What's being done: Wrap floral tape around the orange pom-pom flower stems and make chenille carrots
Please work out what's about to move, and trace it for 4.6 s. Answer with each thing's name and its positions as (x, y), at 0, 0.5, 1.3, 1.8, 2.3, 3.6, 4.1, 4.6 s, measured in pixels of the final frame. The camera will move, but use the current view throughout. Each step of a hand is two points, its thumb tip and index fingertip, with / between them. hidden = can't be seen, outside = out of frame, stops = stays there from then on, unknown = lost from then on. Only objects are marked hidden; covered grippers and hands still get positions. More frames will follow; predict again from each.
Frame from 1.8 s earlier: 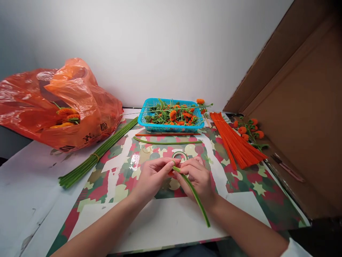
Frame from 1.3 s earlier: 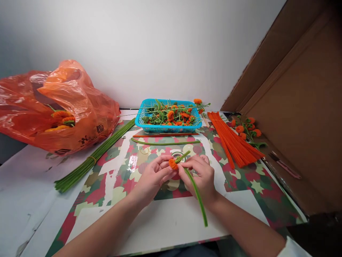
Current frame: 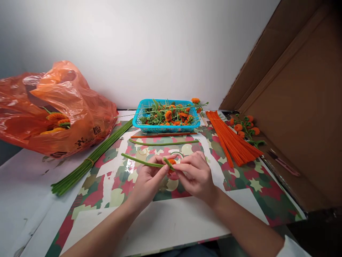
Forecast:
orange pom-pom flower with green chenille stem: (170, 165) (171, 166) (170, 163) (173, 166) (171, 180) (172, 172) (172, 166) (172, 163)
left hand: (169, 165)/(169, 168) (172, 173)/(170, 177) (171, 163)/(167, 167) (171, 171)/(173, 174) (174, 167)/(178, 170) (173, 166)/(173, 169) (173, 169)/(172, 165) (170, 163)/(170, 164)

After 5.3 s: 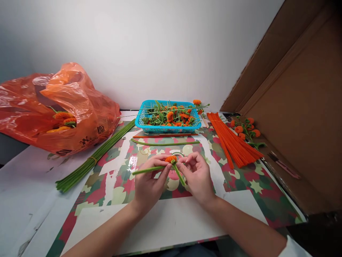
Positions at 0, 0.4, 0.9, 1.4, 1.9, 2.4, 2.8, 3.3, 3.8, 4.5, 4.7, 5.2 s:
orange pom-pom flower with green chenille stem: (172, 162) (172, 158) (171, 159) (171, 159) (170, 159) (169, 160) (172, 164) (172, 166) (174, 162) (176, 170) (173, 167) (171, 165)
left hand: (171, 166)/(170, 167) (171, 158)/(169, 161) (171, 160)/(170, 161) (171, 159)/(169, 162) (170, 161)/(169, 163) (170, 161)/(169, 164) (171, 170)/(170, 174) (172, 160)/(172, 161) (175, 165)/(174, 157) (177, 168)/(174, 165) (173, 166)/(174, 163) (170, 161)/(170, 158)
right hand: (177, 162)/(187, 164) (180, 161)/(185, 161) (176, 163)/(174, 164) (177, 163)/(175, 165) (177, 162)/(174, 164) (177, 162)/(175, 165) (174, 160)/(176, 171) (178, 163)/(174, 159) (177, 163)/(178, 166) (178, 159)/(176, 162) (178, 163)/(175, 166) (176, 163)/(174, 168)

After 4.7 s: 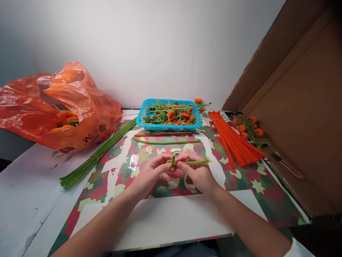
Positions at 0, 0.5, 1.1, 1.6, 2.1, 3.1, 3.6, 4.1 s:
left hand: (173, 164)/(174, 161) (170, 160)/(170, 157) (171, 160)/(170, 160) (173, 159)/(172, 159) (174, 161)/(172, 162) (171, 158)/(169, 158) (170, 162)/(167, 157) (172, 163)/(171, 157)
right hand: (178, 162)/(175, 164) (176, 162)/(174, 166) (174, 166)/(173, 171) (177, 168)/(175, 168) (175, 173)/(171, 177) (177, 164)/(174, 167) (174, 160)/(173, 167) (175, 164)/(177, 170)

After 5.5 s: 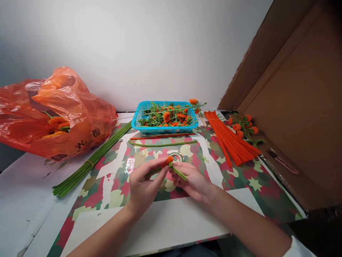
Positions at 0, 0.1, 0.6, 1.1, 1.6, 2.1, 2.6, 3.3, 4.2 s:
orange pom-pom flower with green chenille stem: (169, 163) (167, 160) (170, 164) (171, 164) (171, 167) (174, 171) (172, 175) stops
left hand: (167, 167)/(166, 159) (166, 162)/(161, 154) (172, 167)/(167, 157) (172, 170)/(174, 162) (175, 169)/(176, 158) (174, 171)/(177, 164) (175, 178)/(179, 174) (171, 174)/(173, 172) (175, 178)/(177, 175)
right hand: (170, 164)/(170, 169) (173, 159)/(174, 165) (175, 162)/(174, 166) (178, 164)/(178, 170) (175, 161)/(172, 158) (173, 162)/(175, 167) (171, 166)/(172, 167) (174, 165)/(176, 170) (177, 165)/(169, 167)

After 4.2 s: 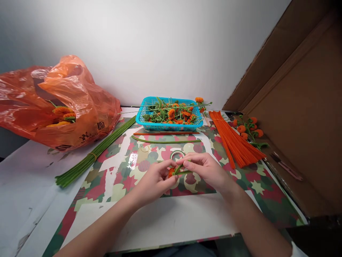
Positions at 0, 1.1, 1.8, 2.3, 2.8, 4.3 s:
orange pom-pom flower with green chenille stem: (174, 171) (174, 168) (175, 163) (174, 165) (172, 163) (175, 166)
left hand: (178, 176)/(180, 173) (171, 164)/(171, 165) (174, 169)/(176, 169) (171, 161)/(174, 161) (175, 166)/(176, 160) (175, 167)/(174, 170)
right hand: (182, 163)/(174, 164) (178, 163)/(177, 164) (178, 166)/(177, 170) (179, 162)/(179, 157) (177, 164)/(176, 167) (177, 168)/(179, 167)

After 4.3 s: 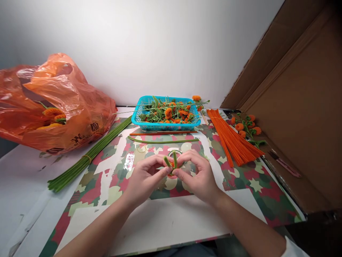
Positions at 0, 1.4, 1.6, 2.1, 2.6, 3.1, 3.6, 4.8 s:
orange pom-pom flower with green chenille stem: (172, 166) (171, 164) (172, 164) (171, 164) (173, 167) (169, 159) (172, 162) (170, 167)
left hand: (172, 167)/(171, 171) (170, 170)/(169, 175) (171, 170)/(170, 176) (172, 163)/(166, 171) (170, 174)/(174, 181) (170, 163)/(163, 161) (172, 165)/(172, 157) (170, 166)/(170, 171)
right hand: (173, 169)/(176, 168) (176, 164)/(187, 161) (176, 162)/(185, 161) (177, 163)/(174, 166) (173, 157)/(177, 169) (179, 161)/(178, 152) (175, 165)/(176, 160) (178, 162)/(179, 169)

